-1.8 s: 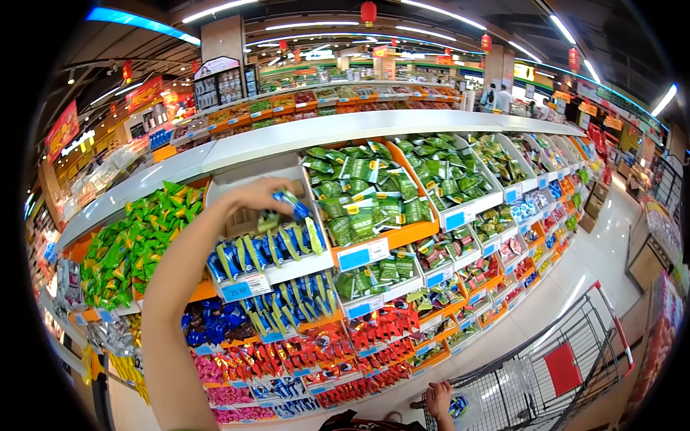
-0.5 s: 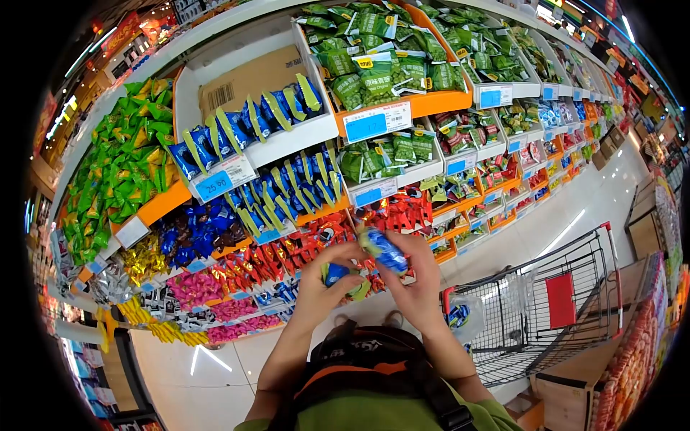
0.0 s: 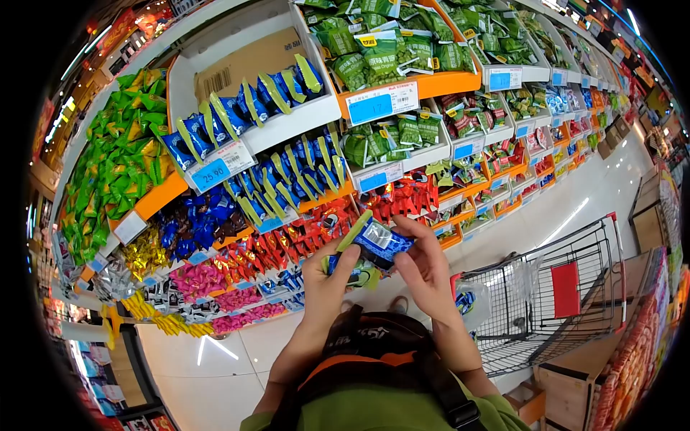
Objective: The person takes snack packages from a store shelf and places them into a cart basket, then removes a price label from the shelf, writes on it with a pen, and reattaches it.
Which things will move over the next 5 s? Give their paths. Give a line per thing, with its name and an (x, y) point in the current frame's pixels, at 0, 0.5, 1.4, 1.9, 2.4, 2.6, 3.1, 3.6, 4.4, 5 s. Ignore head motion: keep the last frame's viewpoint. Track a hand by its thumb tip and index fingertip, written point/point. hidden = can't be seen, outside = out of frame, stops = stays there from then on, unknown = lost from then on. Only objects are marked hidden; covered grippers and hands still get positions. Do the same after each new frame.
blue and green snack packet: (377, 241) (383, 248) (408, 239) (477, 349) hidden hidden hidden hidden hidden hidden
blue and green snack packet: (351, 272) (337, 263) (360, 268) (390, 254) (423, 270) (409, 264) (383, 270) (403, 253) (415, 260) hidden
left hand: (351, 248)/(355, 237) (356, 257)/(353, 233) (371, 257)/(369, 234) (383, 269)/(386, 220) (418, 282)/(419, 244) (411, 281)/(393, 230) (360, 245)/(367, 251) (390, 279)/(387, 249) (396, 279)/(400, 254) (213, 161)/(192, 126)
right hand: (398, 256)/(397, 223) (378, 272)/(382, 230) (399, 258)/(414, 219) (472, 349)/(482, 353) (420, 277)/(425, 252) (414, 267)/(414, 243) (399, 270)/(394, 249) (399, 271)/(406, 246) (403, 278)/(410, 249) (481, 333)/(493, 330)

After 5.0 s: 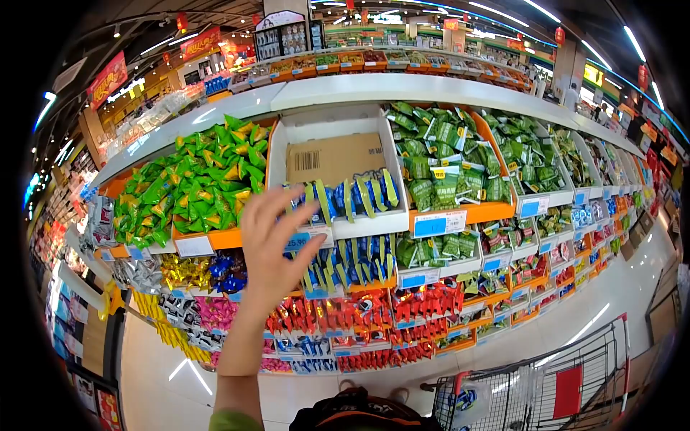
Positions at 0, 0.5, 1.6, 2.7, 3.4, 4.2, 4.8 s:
blue and green snack packet: hidden hidden (267, 142) (400, 330) (402, 340) hidden hidden
blue and green snack packet: hidden hidden (277, 173) (374, 350) (377, 361) (416, 355) (407, 357)
blue and green snack packet: hidden hidden (282, 204) (378, 365) (383, 373) (404, 375) (392, 383)
blue and green snack packet: hidden hidden (290, 234) (370, 378) (374, 385) (396, 391) (383, 396)
left hand: (316, 237)/(313, 208) (332, 241)/(334, 183) (229, 149)/(288, 153) (385, 346)/(385, 341) (386, 353)/(384, 348) (408, 350)/(416, 353) (395, 354)/(408, 357)
right hand: (476, 427)/(488, 426) (475, 428)/(486, 425) (468, 370)/(476, 362) (421, 327)/(409, 328) (419, 342)/(411, 333) (478, 383)/(478, 379) (423, 358)/(421, 353)

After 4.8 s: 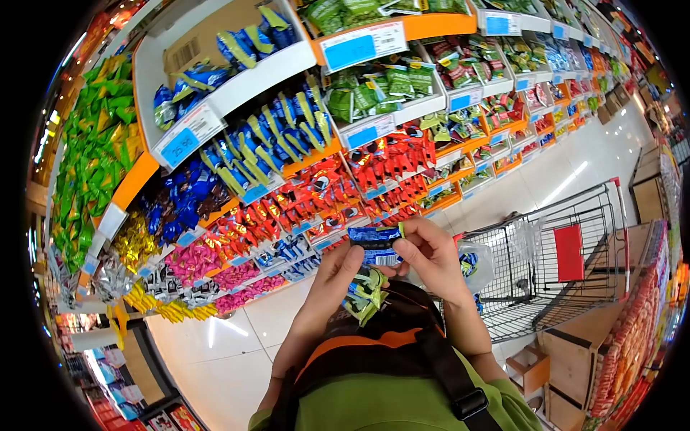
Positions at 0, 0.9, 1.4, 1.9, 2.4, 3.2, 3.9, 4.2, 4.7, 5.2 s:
blue and green snack packet: (376, 245) (481, 253) hidden hidden hidden hidden hidden hidden hidden hidden
blue and green snack packet: (368, 287) (369, 258) (397, 257) (379, 241) (369, 244) (472, 256) hidden hidden hidden hidden
blue and green snack packet: (361, 307) (361, 286) (380, 297) (368, 305) (359, 306) (369, 271) (367, 239) (365, 243) (373, 241) (393, 247)
left hand: (358, 246)/(379, 242) (362, 248)/(374, 235) (387, 241)/(407, 234) (369, 257)/(373, 230) (368, 270)/(362, 229) (363, 225)/(373, 219) (353, 246)/(362, 223) (355, 257)/(355, 223) (374, 268)/(365, 219) (374, 262)/(369, 223)
right hand: (397, 242)/(394, 234) (489, 257)/(489, 260) (451, 260)/(456, 235) (391, 256)/(391, 239) (383, 257)/(381, 237) (479, 257)/(485, 253) (379, 249)/(381, 238) (379, 255)/(380, 237) (387, 249)/(385, 236) (408, 251)/(404, 240)

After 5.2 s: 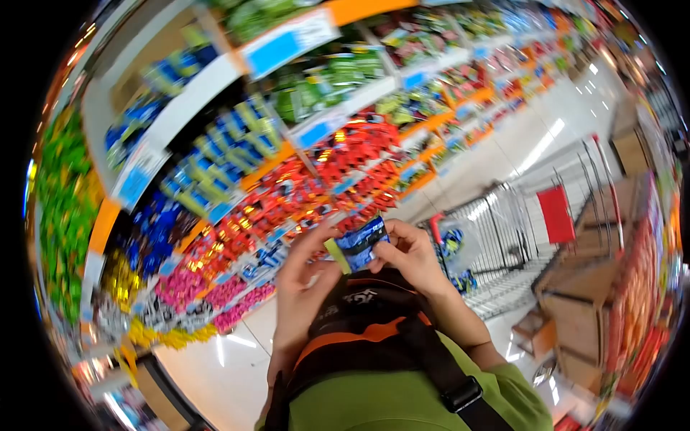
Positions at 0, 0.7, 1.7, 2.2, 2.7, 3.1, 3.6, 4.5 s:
blue and green snack packet: (359, 245) (460, 295) hidden hidden hidden hidden hidden hidden
blue and green snack packet: hidden hidden (195, 49) (181, 50) (185, 47) (160, 30) (117, 25) (250, 175)
blue and green snack packet: hidden hidden hidden hidden (170, 62) (144, 45) (101, 57) (256, 218)
blue and green snack packet: hidden hidden hidden hidden hidden hidden (119, 70) (267, 249)
blue and green snack packet: hidden hidden hidden hidden hidden hidden (128, 83) (287, 282)
left hand: (338, 265)/(326, 226) (316, 233)/(322, 217) (205, 72)/(190, 21) (188, 73)/(197, 40) (190, 75)/(193, 35) (164, 46)/(149, 26) (116, 39)/(107, 38) (253, 214)/(240, 176)
right hand: (375, 246)/(370, 235) (456, 304)/(459, 301) (441, 242)/(444, 238) (432, 219)/(435, 209) (378, 211)/(372, 205) (335, 232)/(328, 228) (330, 236)/(323, 233) (278, 188)/(265, 148)

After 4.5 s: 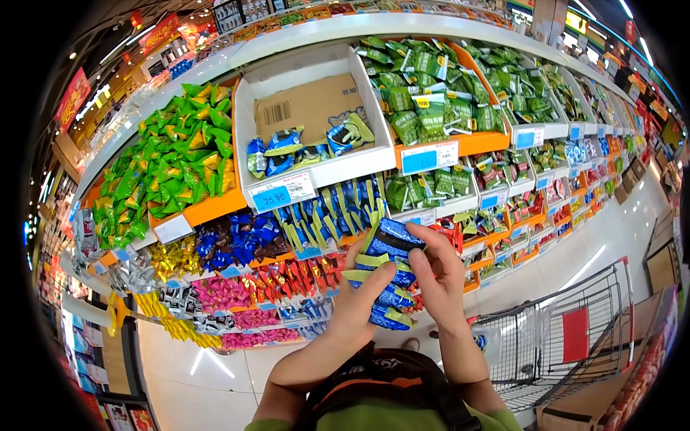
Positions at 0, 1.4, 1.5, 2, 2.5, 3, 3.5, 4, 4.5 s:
blue and green snack packet: (394, 240) (481, 339) hidden hidden hidden hidden hidden hidden hidden
blue and green snack packet: (384, 268) (433, 311) (440, 310) (433, 309) (422, 309) (421, 312) (426, 312) (471, 326) hidden
blue and green snack packet: (383, 291) (421, 325) (427, 325) (417, 337) (403, 344) (405, 350) (410, 353) (401, 343) (409, 325)
blue and green snack packet: (388, 317) (412, 342) (417, 344) (412, 357) (399, 369) (401, 367) (404, 366) (399, 368) (407, 355)
left hand: (390, 264)/(376, 237) (421, 295)/(443, 307) (425, 293)/(448, 307) (418, 307)/(432, 320) (403, 312)/(416, 328) (399, 314)/(418, 330) (408, 316)/(424, 329) (404, 312)/(427, 318) (409, 299)/(429, 310)
right hand: (411, 255)/(411, 228) (484, 341)/(492, 332) (481, 329)/(483, 319) (449, 307)/(448, 296) (426, 321)/(430, 299) (432, 322)/(430, 301) (439, 321)/(435, 299) (476, 334)/(478, 322) (460, 345)/(464, 328)

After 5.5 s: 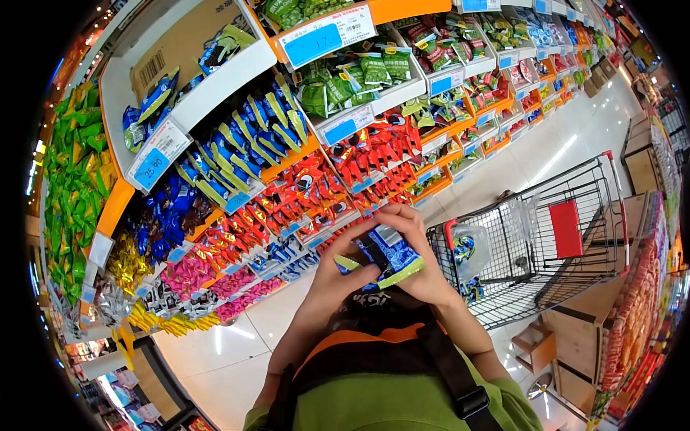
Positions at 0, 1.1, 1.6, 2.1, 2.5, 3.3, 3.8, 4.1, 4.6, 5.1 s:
blue and green snack packet: (388, 254) (387, 245) (383, 249) (400, 246) (483, 294) hidden hidden hidden hidden hidden
blue and green snack packet: (354, 272) (330, 273) (333, 281) (349, 276) (383, 253) (402, 248) (422, 247) (463, 254) (480, 292) hidden
left hand: (381, 270)/(373, 220) (355, 268)/(354, 222) (358, 271)/(362, 237) (372, 266)/(376, 232) (371, 246)/(388, 230) (390, 253)/(395, 218) (407, 251)/(412, 215) (444, 268)/(441, 219) (453, 237)/(448, 215) (317, 160)/(326, 130)
right hand: (377, 269)/(381, 217) (384, 266)/(394, 219) (381, 271)/(394, 226) (393, 268)/(408, 224) (480, 296)/(489, 291) (419, 268)/(426, 236) (434, 266)/(443, 235) (462, 270)/(472, 261) (471, 301)/(472, 294) (461, 258)/(464, 256)

